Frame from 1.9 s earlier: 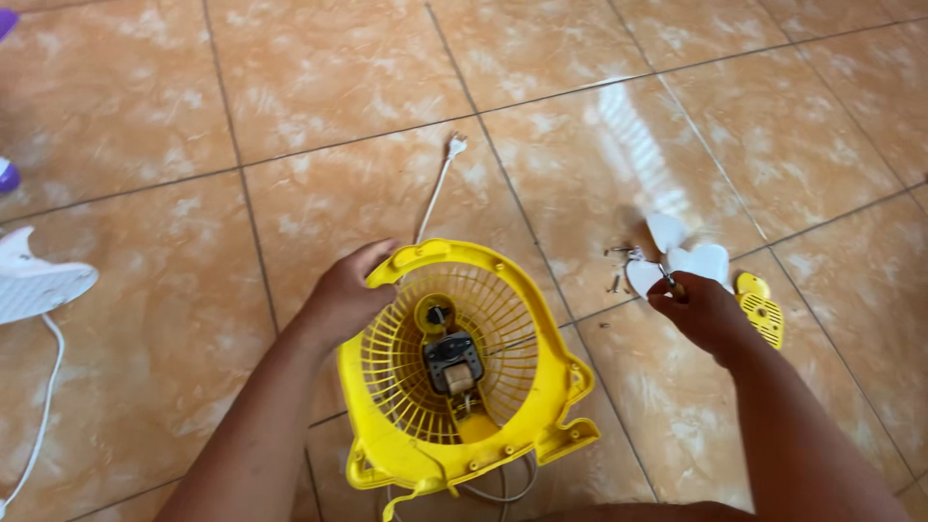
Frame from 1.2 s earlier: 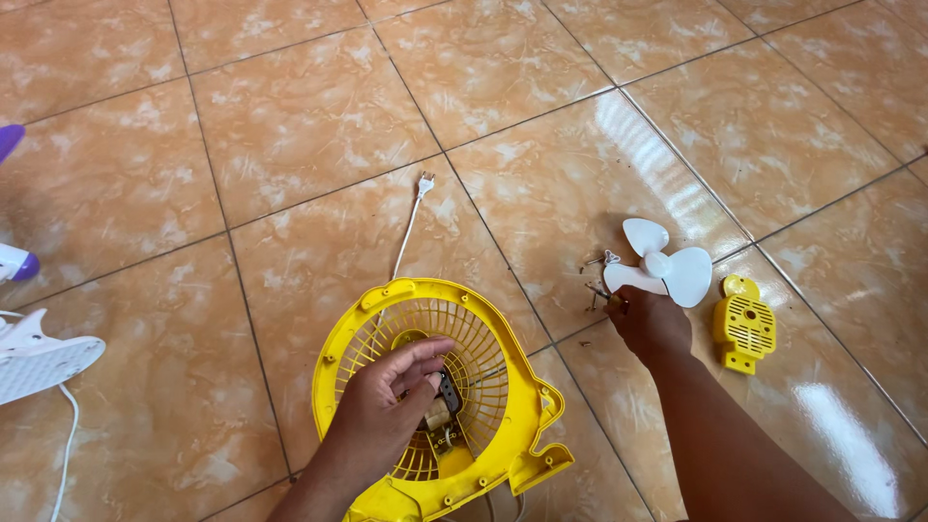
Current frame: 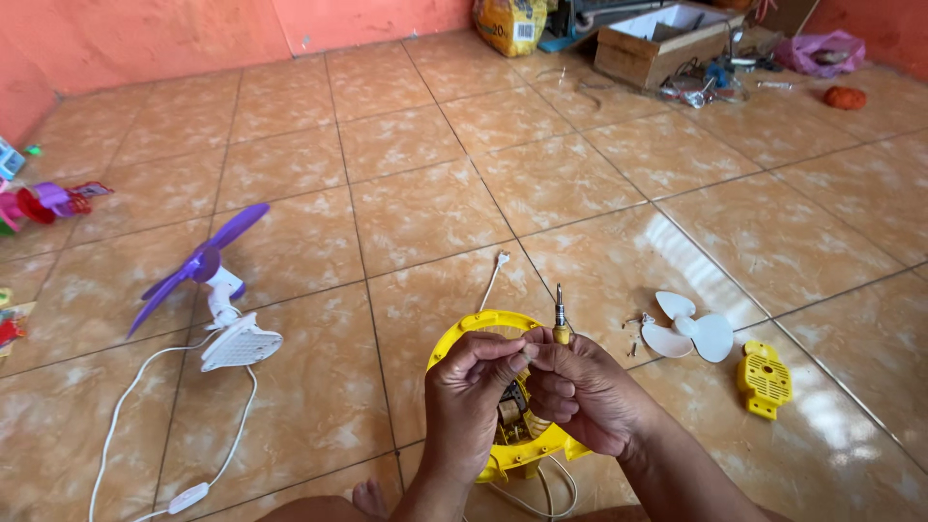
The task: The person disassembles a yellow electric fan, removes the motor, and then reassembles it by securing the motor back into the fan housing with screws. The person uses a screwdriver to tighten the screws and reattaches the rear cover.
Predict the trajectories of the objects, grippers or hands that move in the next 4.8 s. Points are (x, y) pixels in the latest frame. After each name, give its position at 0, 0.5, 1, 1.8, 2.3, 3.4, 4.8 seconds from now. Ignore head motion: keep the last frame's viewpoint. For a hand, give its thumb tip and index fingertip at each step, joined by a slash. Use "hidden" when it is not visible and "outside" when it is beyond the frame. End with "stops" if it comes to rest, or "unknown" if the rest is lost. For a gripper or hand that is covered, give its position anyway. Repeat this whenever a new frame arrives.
screwdriver with yellow and red handle: (561, 334) (513, 304) (493, 349) (506, 299) (509, 306) (516, 313) (472, 339)
small metal screw: (525, 345) (426, 333) (394, 368) (447, 264) (461, 268) hidden hidden
left hand: (524, 358)/(522, 349) (415, 338)/(426, 333) (373, 358)/(393, 364) (437, 255)/(450, 264) (453, 257)/(463, 267) (428, 316)/(423, 328) (449, 504)/(449, 484)
right hand: (537, 343)/(532, 351) (523, 323)/(514, 300) (497, 369)/(497, 340) (517, 311)/(505, 285) (517, 315)/(520, 295) (529, 316)/(528, 309) (478, 345)/(473, 338)

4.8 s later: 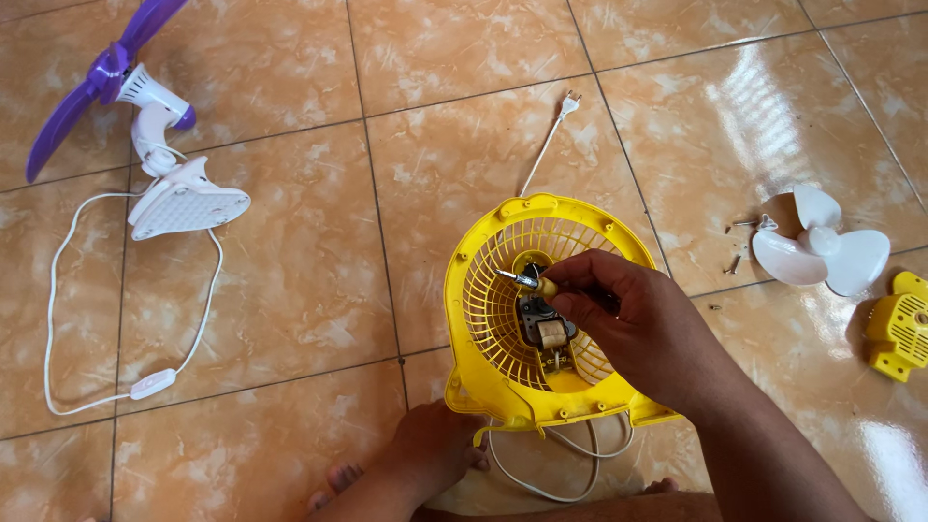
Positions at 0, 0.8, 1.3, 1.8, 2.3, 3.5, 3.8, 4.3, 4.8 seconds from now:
screwdriver with yellow and red handle: (545, 287) (549, 285) (557, 270) (593, 218) (537, 248) (524, 256) (517, 251) (538, 239) (545, 233)
left hand: (482, 460)/(483, 434) (495, 432)/(502, 424) (374, 291)/(364, 281) (454, 238)/(457, 221) (458, 224)/(462, 206) (448, 223)/(463, 225) (450, 223)/(464, 223) (449, 220)/(466, 216) (440, 217)/(468, 203)
right hand: (556, 302)/(547, 283) (559, 300)/(550, 284) (571, 287)/(563, 266) (612, 238)/(591, 221) (554, 270)/(539, 240) (543, 281)/(541, 247) (536, 282)/(531, 247) (568, 263)/(578, 240) (583, 252)/(597, 226)

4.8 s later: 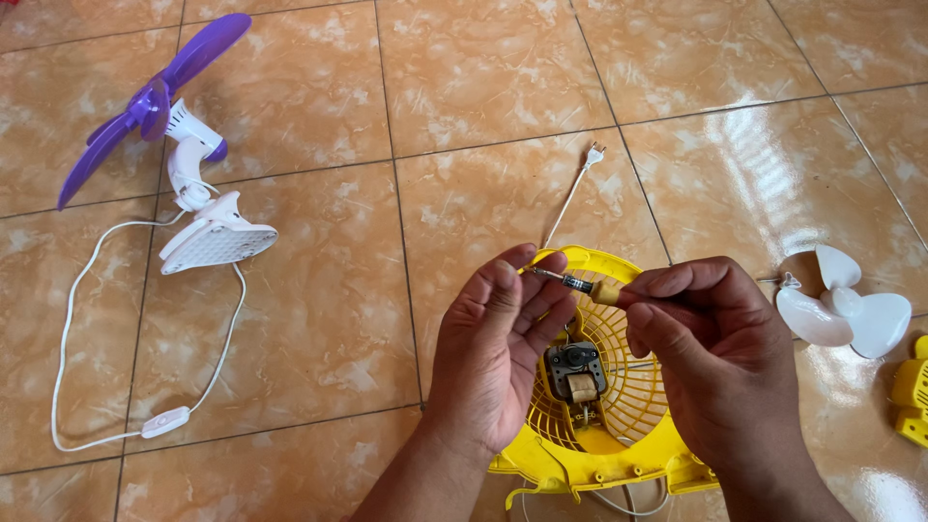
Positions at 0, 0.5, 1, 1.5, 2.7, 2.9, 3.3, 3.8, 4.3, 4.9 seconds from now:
screwdriver with yellow and red handle: (605, 293) (623, 279) (591, 303) (587, 313) (581, 317) (579, 317) stops
small metal screw: (528, 270) (556, 274) hidden hidden hidden hidden hidden hidden hidden hidden
left hand: (504, 274)/(528, 259) (494, 299)/(470, 285) (503, 317)/(497, 300) (504, 314)/(500, 296) stops
right hand: (645, 315)/(661, 290) (664, 285)/(680, 265) (608, 304)/(621, 292) (588, 314)/(601, 301) (584, 316)/(596, 302) (578, 318)/(590, 302) (575, 324)/(581, 305) (571, 318)/(576, 299) stops

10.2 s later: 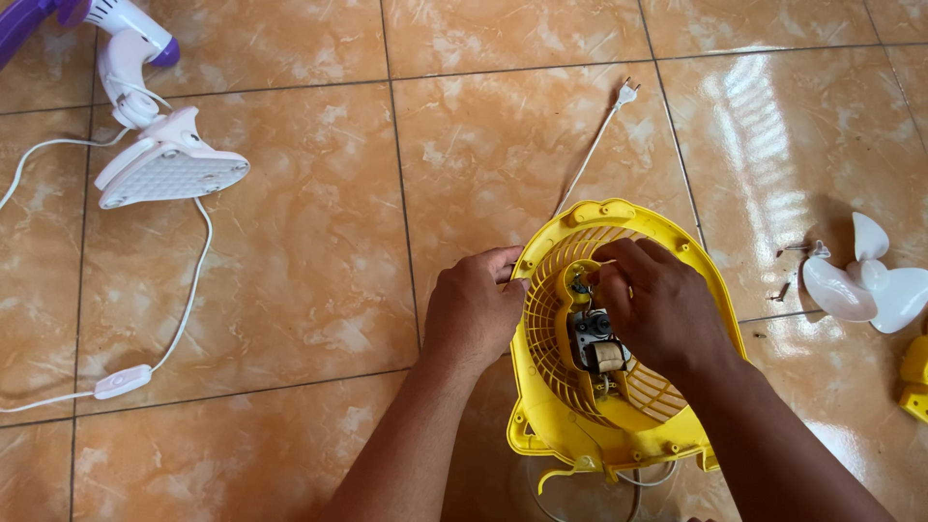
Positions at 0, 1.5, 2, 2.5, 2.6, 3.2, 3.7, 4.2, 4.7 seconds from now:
left hand: (524, 280)/(521, 251) (532, 284)/(528, 250) (531, 283)/(528, 249) (534, 282)/(532, 250) (535, 281)/(532, 249) (541, 294)/(532, 247) (545, 294)/(539, 245) (549, 294)/(542, 242) (535, 294)/(535, 246)
right hand: (600, 269)/(599, 258) (598, 260)/(602, 265) (598, 273)/(600, 270) (603, 268)/(603, 272) (597, 266)/(593, 260) (594, 272)/(587, 259) (594, 274)/(587, 260) (602, 285)/(595, 269) (597, 285)/(601, 277)

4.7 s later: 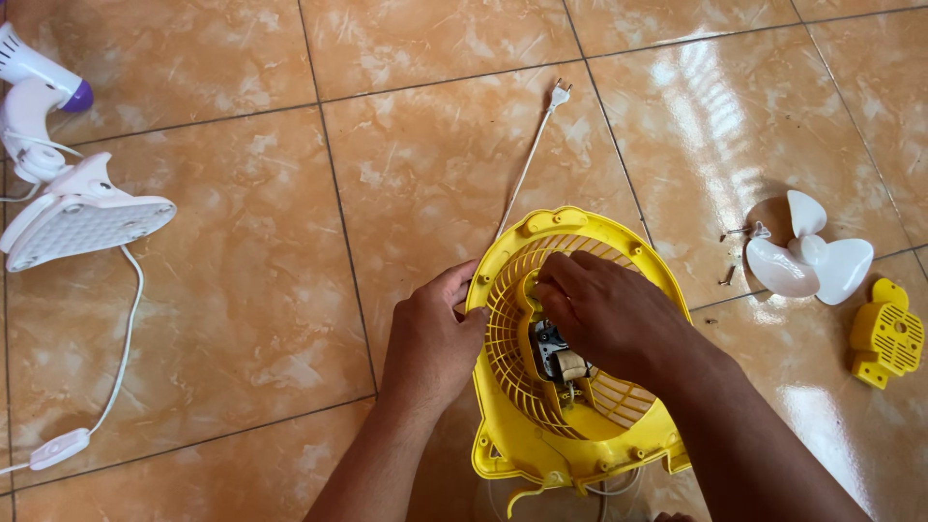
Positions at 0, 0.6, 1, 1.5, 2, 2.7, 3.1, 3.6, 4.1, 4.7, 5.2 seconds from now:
yellow fan housing with motor: (577, 348) (584, 342) (585, 357) (578, 335) (653, 368) stops
screwdriver with yellow and red handle: hidden hidden hidden (746, 297) outside outside outside hidden hidden hidden (813, 318)
yellow slotted motor cover: (886, 334) (886, 334) (886, 334) (886, 334) (886, 334) (886, 334) (886, 334) (909, 299) outside (842, 377) (726, 330)
left hand: (482, 309)/(480, 259) (482, 307)/(480, 257) (484, 303)/(478, 254) (491, 283)/(472, 234) (741, 405)/(723, 318) (856, 459)/(823, 367) (698, 315)/(695, 274) (684, 295)/(686, 266) (743, 333)/(739, 293) (896, 434)/(847, 377) (797, 367)/(757, 345)
right hand: (544, 293)/(549, 284) (533, 291)/(551, 286) (539, 291)/(561, 288) (780, 319)/(770, 299) outside outside outside (891, 311)/outside outside outside/(869, 392) (801, 330)/(748, 324)

